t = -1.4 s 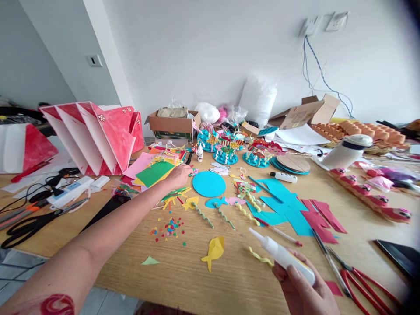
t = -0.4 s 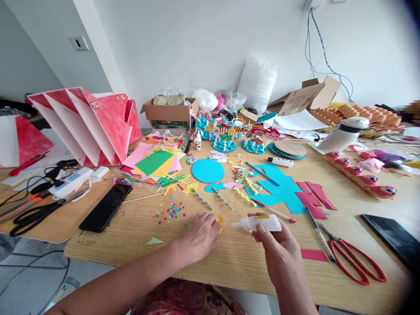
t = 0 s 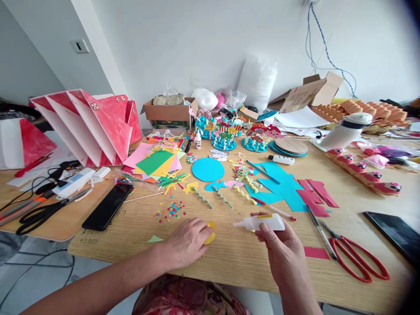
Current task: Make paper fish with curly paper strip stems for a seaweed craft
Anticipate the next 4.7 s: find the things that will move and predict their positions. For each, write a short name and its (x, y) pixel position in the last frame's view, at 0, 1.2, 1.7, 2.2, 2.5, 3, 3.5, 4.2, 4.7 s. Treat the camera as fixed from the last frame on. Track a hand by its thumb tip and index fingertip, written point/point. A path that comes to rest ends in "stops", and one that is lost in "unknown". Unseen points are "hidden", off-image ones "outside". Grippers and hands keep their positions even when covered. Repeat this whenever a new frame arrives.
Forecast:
white glue bottle: (264, 223) (264, 226) (254, 225) (232, 229) (228, 227) (248, 222) (249, 223) (246, 228) (236, 229)
yellow paper fish: (210, 234) (195, 210) (218, 231) (212, 233) (210, 232) (208, 238) (209, 264) (198, 209) (215, 213)
left hand: (205, 248)/(213, 236) (188, 207)/(188, 207) (213, 239)/(221, 241) (204, 246)/(216, 245) (209, 247)/(216, 246) (204, 295)/(213, 246) (205, 282)/(209, 277) (194, 207)/(189, 209) (209, 213)/(207, 215)
right hand: (261, 223)/(259, 217) (263, 228)/(260, 221) (247, 227)/(249, 218) (224, 232)/(227, 226) (220, 229)/(225, 225) (244, 222)/(247, 217) (245, 224)/(248, 218) (250, 225)/(241, 218) (245, 222)/(236, 216)

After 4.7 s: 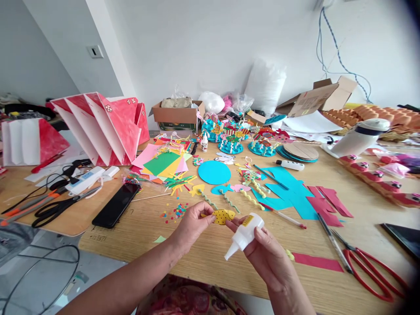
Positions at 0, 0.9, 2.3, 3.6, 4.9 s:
white glue bottle: (245, 234) (252, 231) (231, 234) stops
yellow paper fish: (222, 216) (217, 239) stops
left hand: (217, 216)/(214, 218) (215, 246)/(217, 249) (216, 260)/(221, 256) stops
right hand: (254, 227)/(244, 220) (245, 237)/(248, 225) (223, 236)/(231, 241) (222, 236)/(228, 237) (220, 237)/(227, 238)

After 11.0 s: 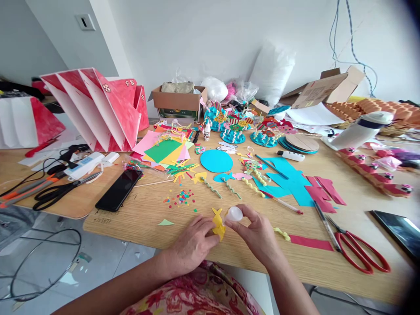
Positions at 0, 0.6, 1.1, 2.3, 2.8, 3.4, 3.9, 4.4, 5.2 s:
white glue bottle: (234, 215) (232, 218) (234, 215) (249, 211) (335, 237) (313, 211) (317, 214) stops
pale yellow curly paper strip: (282, 234) (282, 234) (282, 234) (282, 234) (282, 234) (282, 234) (277, 224) (255, 218) (262, 212)
left hand: (216, 242)/(219, 242) (215, 241)/(219, 242) (216, 242)/(219, 242) (218, 242)/(219, 243) (210, 237)/(221, 241) (211, 232)/(222, 237) (212, 233)/(225, 236) (231, 224)/(241, 209) (235, 212)/(240, 217)
right hand: (225, 218)/(231, 219) (224, 222)/(229, 222) (225, 220)/(231, 220) (249, 212)/(247, 206) (337, 236)/(341, 233) (316, 213)/(322, 216) (278, 229)/(274, 226) (261, 224)/(261, 232) (261, 219)/(259, 214)

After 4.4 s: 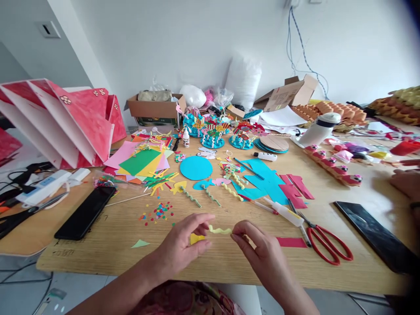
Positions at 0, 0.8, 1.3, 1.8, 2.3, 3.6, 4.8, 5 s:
pale yellow curly paper strip: (221, 231) (228, 223) (213, 227) (206, 237) (206, 233) (211, 228) stops
left hand: (204, 238)/(213, 220) (208, 223)/(214, 228) (207, 227)/(212, 221) (193, 244)/(201, 244) (190, 238)/(197, 238) (208, 228)/(207, 226) (213, 235)/(212, 221) (208, 229)/(206, 228)
right hand: (234, 233)/(235, 241) (233, 228)/(233, 221) (224, 228)/(220, 232) (218, 236)/(215, 242) (218, 234)/(215, 240) (225, 233)/(219, 231) (225, 228)/(221, 233) (224, 228)/(220, 233)

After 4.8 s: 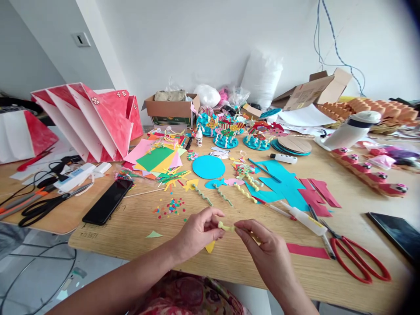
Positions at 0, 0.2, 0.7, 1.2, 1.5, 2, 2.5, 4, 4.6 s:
yellow paper fish: (210, 246) (210, 246) (210, 246) (210, 246) (210, 246) (210, 246) (210, 246) (210, 246) (208, 234)
pale yellow curly paper strip: (226, 227) (226, 226) (222, 225) (223, 228) (228, 233) (232, 227) (230, 227) (226, 234) (217, 235)
left hand: (226, 234)/(224, 220) (220, 228)/(218, 226) (214, 225)/(218, 225) (227, 230)/(221, 226) (222, 232)/(225, 235) (224, 227)/(220, 223) (227, 229)/(224, 227) (218, 232)/(220, 231) (204, 243)/(214, 238)
right hand: (238, 228)/(234, 232) (237, 228)/(233, 232) (234, 227)/(230, 224) (232, 231)/(230, 239) (234, 232)/(236, 239) (237, 231)/(235, 229) (236, 230)/(235, 238) (234, 233)/(231, 240) (225, 232)/(224, 242)

